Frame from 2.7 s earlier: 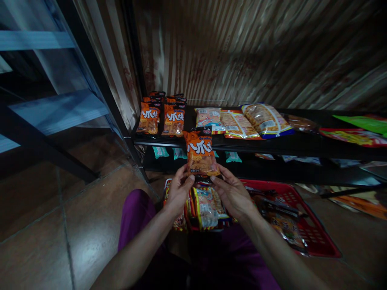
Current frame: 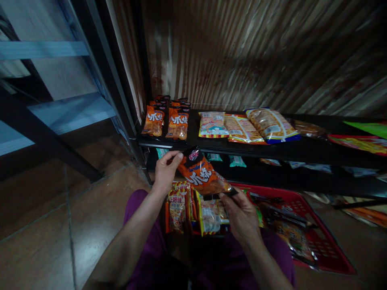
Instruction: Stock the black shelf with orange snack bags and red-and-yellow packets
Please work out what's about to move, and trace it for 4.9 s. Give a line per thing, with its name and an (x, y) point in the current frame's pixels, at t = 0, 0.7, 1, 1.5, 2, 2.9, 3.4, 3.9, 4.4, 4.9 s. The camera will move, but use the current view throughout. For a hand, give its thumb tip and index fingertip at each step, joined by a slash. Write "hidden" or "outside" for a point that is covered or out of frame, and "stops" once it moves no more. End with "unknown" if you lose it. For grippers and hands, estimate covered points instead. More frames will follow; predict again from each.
orange snack bag: (201, 173) (203, 171) (198, 174) (192, 183) (200, 183) (203, 180) (200, 171) (194, 167) stops
right hand: (219, 192)/(224, 186) (224, 202)/(217, 195) (213, 202)/(203, 198) (213, 191)/(210, 180) (212, 158)/(215, 158) (212, 157)/(211, 152) (209, 149)/(213, 146) (215, 152)/(212, 152) (203, 167)/(200, 161) (202, 166)/(200, 159)

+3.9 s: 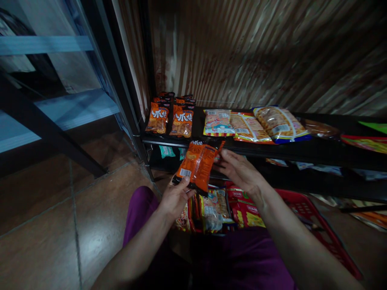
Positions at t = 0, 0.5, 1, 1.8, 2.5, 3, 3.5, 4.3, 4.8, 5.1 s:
orange snack bag: (198, 165) (202, 166) (200, 165) (200, 155) (215, 154) (211, 154) (211, 119) (217, 113) stops
left hand: (192, 177)/(188, 171) (193, 176)/(191, 170) (193, 178)/(190, 169) (192, 179)/(187, 161) (211, 206)/(219, 183) (203, 174)/(196, 159) (207, 139)/(199, 127) (213, 126)/(205, 117) stops
right hand: (221, 151)/(217, 151) (208, 166)/(205, 160) (208, 165)/(204, 157) (206, 173)/(207, 164) (218, 166)/(213, 163) (219, 157)/(217, 153) (214, 126)/(213, 124) (221, 118)/(221, 116) (218, 118)/(220, 115) (217, 118)/(218, 116)

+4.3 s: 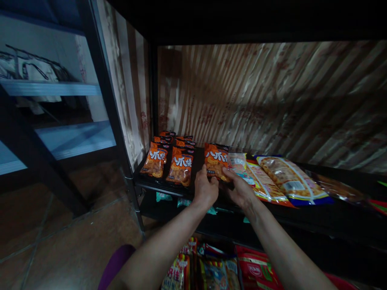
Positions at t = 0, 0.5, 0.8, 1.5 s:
orange snack bag: (217, 163) (215, 162) (214, 162) (207, 161)
left hand: (213, 178)/(204, 165) (210, 178)/(202, 165) (210, 179)/(201, 165) (200, 179)/(196, 164)
right hand: (221, 169)/(221, 166) (218, 169)/(220, 165) (217, 169)/(218, 167) (209, 170)/(211, 166)

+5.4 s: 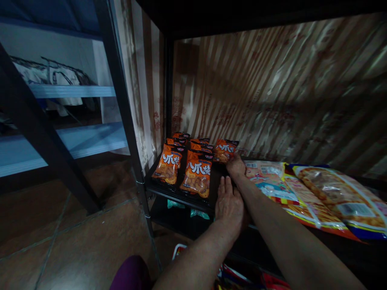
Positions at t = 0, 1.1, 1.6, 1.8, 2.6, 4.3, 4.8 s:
orange snack bag: hidden (223, 151) (221, 150) (219, 150) (219, 152) (214, 150) (214, 150)
left hand: (235, 196)/(235, 188) (241, 200)/(234, 187) (242, 201)/(234, 184) (241, 199)/(234, 184) (245, 199)/(236, 183) (170, 147)/(167, 149) (169, 147)/(167, 149)

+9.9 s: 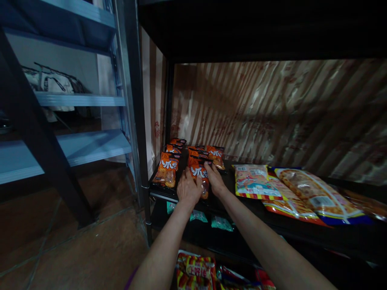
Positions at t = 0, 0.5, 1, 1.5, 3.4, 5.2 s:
orange snack bag: (198, 176) (199, 177) (198, 176) (198, 176) (181, 172) (181, 172)
left hand: (198, 176)/(188, 167) (198, 176)/(189, 168) (198, 176)/(189, 168) (198, 177)/(189, 168) outside outside
right hand: (205, 163)/(205, 160) (204, 164)/(204, 163) (204, 164)/(204, 164) (204, 164)/(203, 164) outside outside

